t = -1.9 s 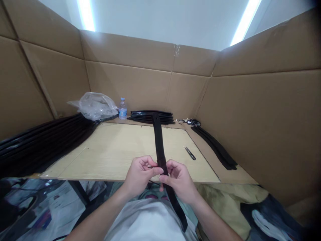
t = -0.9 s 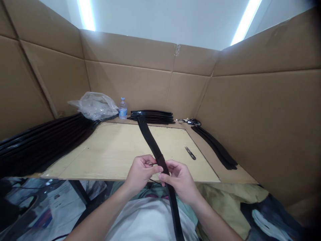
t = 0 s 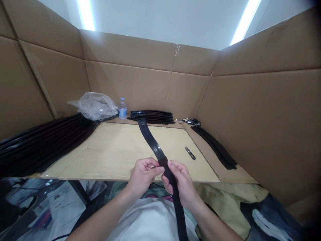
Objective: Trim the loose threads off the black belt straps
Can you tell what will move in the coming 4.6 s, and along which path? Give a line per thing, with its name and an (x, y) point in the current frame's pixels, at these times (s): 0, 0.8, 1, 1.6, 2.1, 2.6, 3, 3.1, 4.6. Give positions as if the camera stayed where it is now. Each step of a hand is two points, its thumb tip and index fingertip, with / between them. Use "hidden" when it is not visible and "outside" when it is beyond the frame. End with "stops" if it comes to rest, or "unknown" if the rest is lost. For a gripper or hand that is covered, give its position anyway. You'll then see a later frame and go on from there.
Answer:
left hand: (165, 167)/(157, 170) (165, 172)/(154, 165) (165, 174)/(157, 166) (167, 176)/(162, 173) (164, 168)/(161, 168) (164, 166)/(159, 168) (159, 160)/(153, 165) (158, 159)/(152, 164) (162, 164)/(156, 167)
right hand: (168, 161)/(168, 173) (162, 173)/(159, 167) (162, 176)/(160, 169) (160, 181)/(165, 176) (168, 165)/(170, 174) (169, 162)/(166, 173) (168, 161)/(166, 172) (167, 162)/(166, 171) (169, 161)/(169, 172)

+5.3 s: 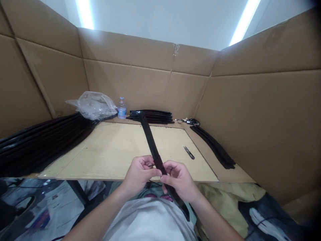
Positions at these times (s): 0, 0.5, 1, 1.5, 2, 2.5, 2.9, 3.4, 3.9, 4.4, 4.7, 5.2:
black curved belt strap: (159, 163) (162, 165) (161, 163) (162, 165) (164, 164) (165, 165) (158, 161) (160, 162) (162, 165) (153, 158) (155, 141) (151, 137)
thin dark cord: (155, 182) (155, 183) (155, 182) (154, 183) (156, 183) (157, 184) (157, 182) (155, 181) (155, 181) (150, 175) (154, 172) (155, 174)
left hand: (164, 174)/(159, 167) (163, 169)/(156, 170) (158, 161)/(152, 165) (163, 170)/(159, 167) (163, 167)/(159, 169) (163, 165)/(159, 169) (159, 162)/(151, 164) (160, 164)/(158, 166) (159, 161)/(155, 168) (150, 151)/(145, 155) (149, 132)/(145, 136) (145, 131)/(143, 135)
right hand: (160, 178)/(160, 173) (165, 166)/(169, 172) (166, 164)/(165, 172) (159, 174)/(159, 171) (167, 162)/(168, 173) (169, 160)/(167, 171) (162, 169)/(161, 163) (159, 174)/(163, 170) (165, 160)/(165, 169) (163, 161)/(153, 176) (161, 143)/(159, 153) (154, 141)/(155, 143)

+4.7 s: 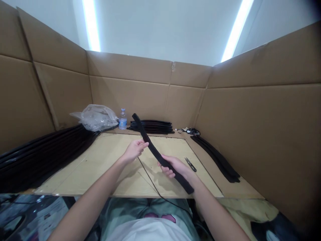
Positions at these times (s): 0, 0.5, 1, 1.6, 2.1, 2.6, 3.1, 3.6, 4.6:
black curved belt strap: (155, 153) (151, 148) (147, 146) (147, 150) (146, 147) (142, 145) stops
left hand: (149, 144)/(145, 148) (145, 142)/(143, 146) (139, 141)/(138, 145) stops
right hand: (161, 155)/(159, 165) (154, 153)/(156, 154) (158, 151)/(154, 150) (158, 159)/(160, 162) (159, 156)/(161, 159) (160, 150)/(160, 155) (159, 152)/(162, 158) (159, 155)/(162, 154) (160, 154)/(159, 150)

